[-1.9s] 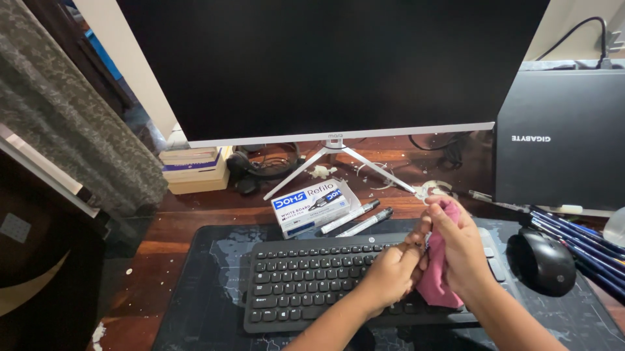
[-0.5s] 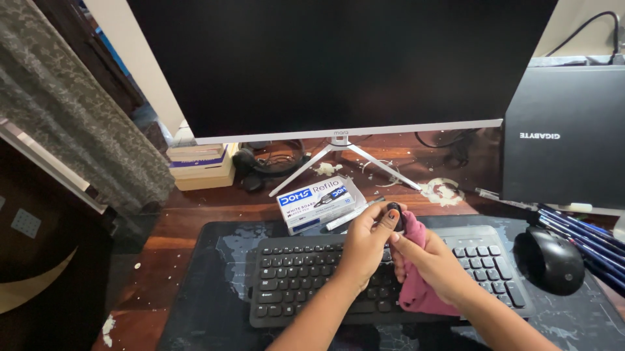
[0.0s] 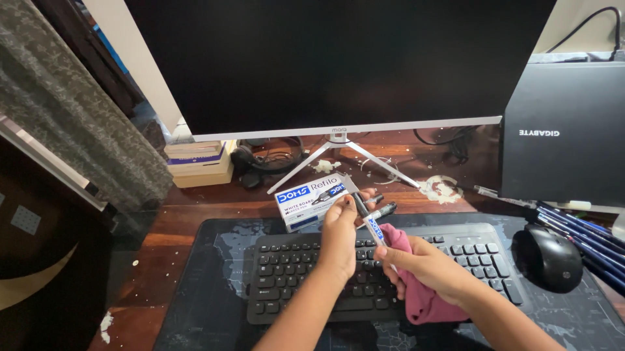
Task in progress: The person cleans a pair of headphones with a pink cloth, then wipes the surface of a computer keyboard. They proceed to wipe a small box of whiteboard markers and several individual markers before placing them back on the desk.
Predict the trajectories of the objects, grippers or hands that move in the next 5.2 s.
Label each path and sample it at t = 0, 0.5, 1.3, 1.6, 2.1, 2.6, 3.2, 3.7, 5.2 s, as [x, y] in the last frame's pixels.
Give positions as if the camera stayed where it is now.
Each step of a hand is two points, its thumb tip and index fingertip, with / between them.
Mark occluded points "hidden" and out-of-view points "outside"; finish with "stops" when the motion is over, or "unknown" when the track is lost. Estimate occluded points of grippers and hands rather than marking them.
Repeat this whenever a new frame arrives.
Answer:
pink cloth: [418, 288] [419, 287] [412, 300] [418, 290] [436, 273] [460, 266] [464, 268] [464, 271] [439, 265]
white marker with black cap: [371, 224] [391, 230] [344, 213] [369, 209] [356, 197] [359, 215] [365, 211] hidden [338, 219]
white marker with black cap: [502, 197] [502, 197] [502, 197] [502, 197] [502, 197] hidden hidden [450, 199] [416, 212]
left hand: [352, 195]/[368, 198] [393, 212]/[390, 210] [303, 180]/[313, 182] [324, 185]/[331, 186] [362, 191]/[350, 167] [359, 222]/[359, 209] [358, 218]/[364, 211] [366, 217]/[370, 210] [397, 223]/[395, 213]
right hand: [380, 250]/[384, 261] [409, 221]/[387, 248] [374, 253]/[370, 269] [395, 227]/[382, 242] [415, 213]/[407, 222] [455, 201]/[462, 189] [455, 206]/[459, 199] [453, 207]/[444, 203] [440, 194]/[449, 175]

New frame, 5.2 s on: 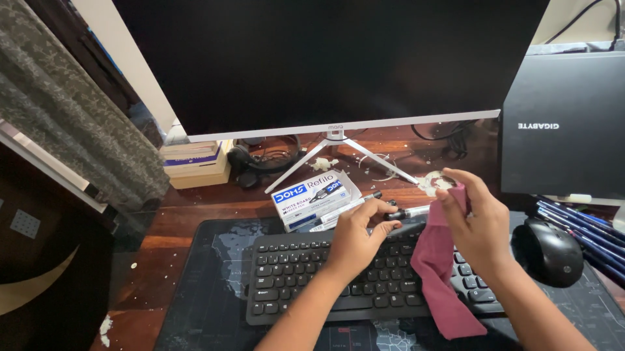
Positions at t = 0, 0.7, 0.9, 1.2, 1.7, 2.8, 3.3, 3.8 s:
pink cloth: [439, 263] [426, 277] [431, 267] [439, 289] [436, 278] [427, 274] [428, 265] [431, 266]
white marker with black cap: [415, 212] [399, 214] [408, 209] [396, 218] [400, 209] [403, 220] [415, 226] [414, 224]
left hand: [396, 222]/[394, 212] [394, 219]/[391, 214] [390, 215]/[384, 210] [393, 214]/[388, 214] [385, 209]/[385, 201] [402, 222]/[411, 231] [418, 230]/[423, 239] [413, 228]/[413, 240]
right hand: [440, 192]/[449, 172] [404, 228]/[400, 199] [427, 221]/[420, 194] [413, 226]/[402, 203] [404, 228]/[413, 201] [413, 222]/[406, 209] [447, 199]/[423, 202] [447, 196]/[438, 192]

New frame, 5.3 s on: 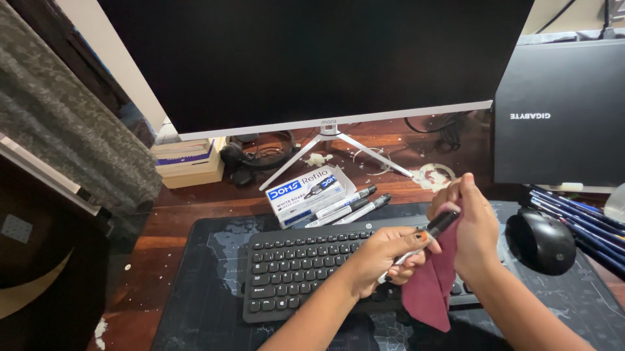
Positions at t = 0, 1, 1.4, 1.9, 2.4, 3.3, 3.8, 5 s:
pink cloth: [432, 273] [408, 289] [407, 296] [421, 275] stops
white marker with black cap: [418, 244] [403, 228] [377, 221] [321, 187] [396, 218] [409, 211] [437, 189] [396, 189]
DOMS whiteboard marker box: [307, 195] [307, 195] [307, 195] [307, 195] [307, 195] [317, 187] [349, 197] [355, 189]
left hand: [423, 235]/[432, 252] [403, 219]/[416, 209] [352, 194]/[365, 194] [278, 176]/[285, 170] [387, 210]/[387, 194] [319, 217]/[303, 169] [342, 226]/[337, 176] [350, 216]/[333, 170]
right hand: [470, 177]/[450, 202] [415, 215]/[392, 226] [378, 234]/[377, 249] [406, 217]/[422, 208] [394, 231]/[391, 203] [402, 219]/[429, 171] [430, 193]/[476, 168] [408, 215]/[398, 187]

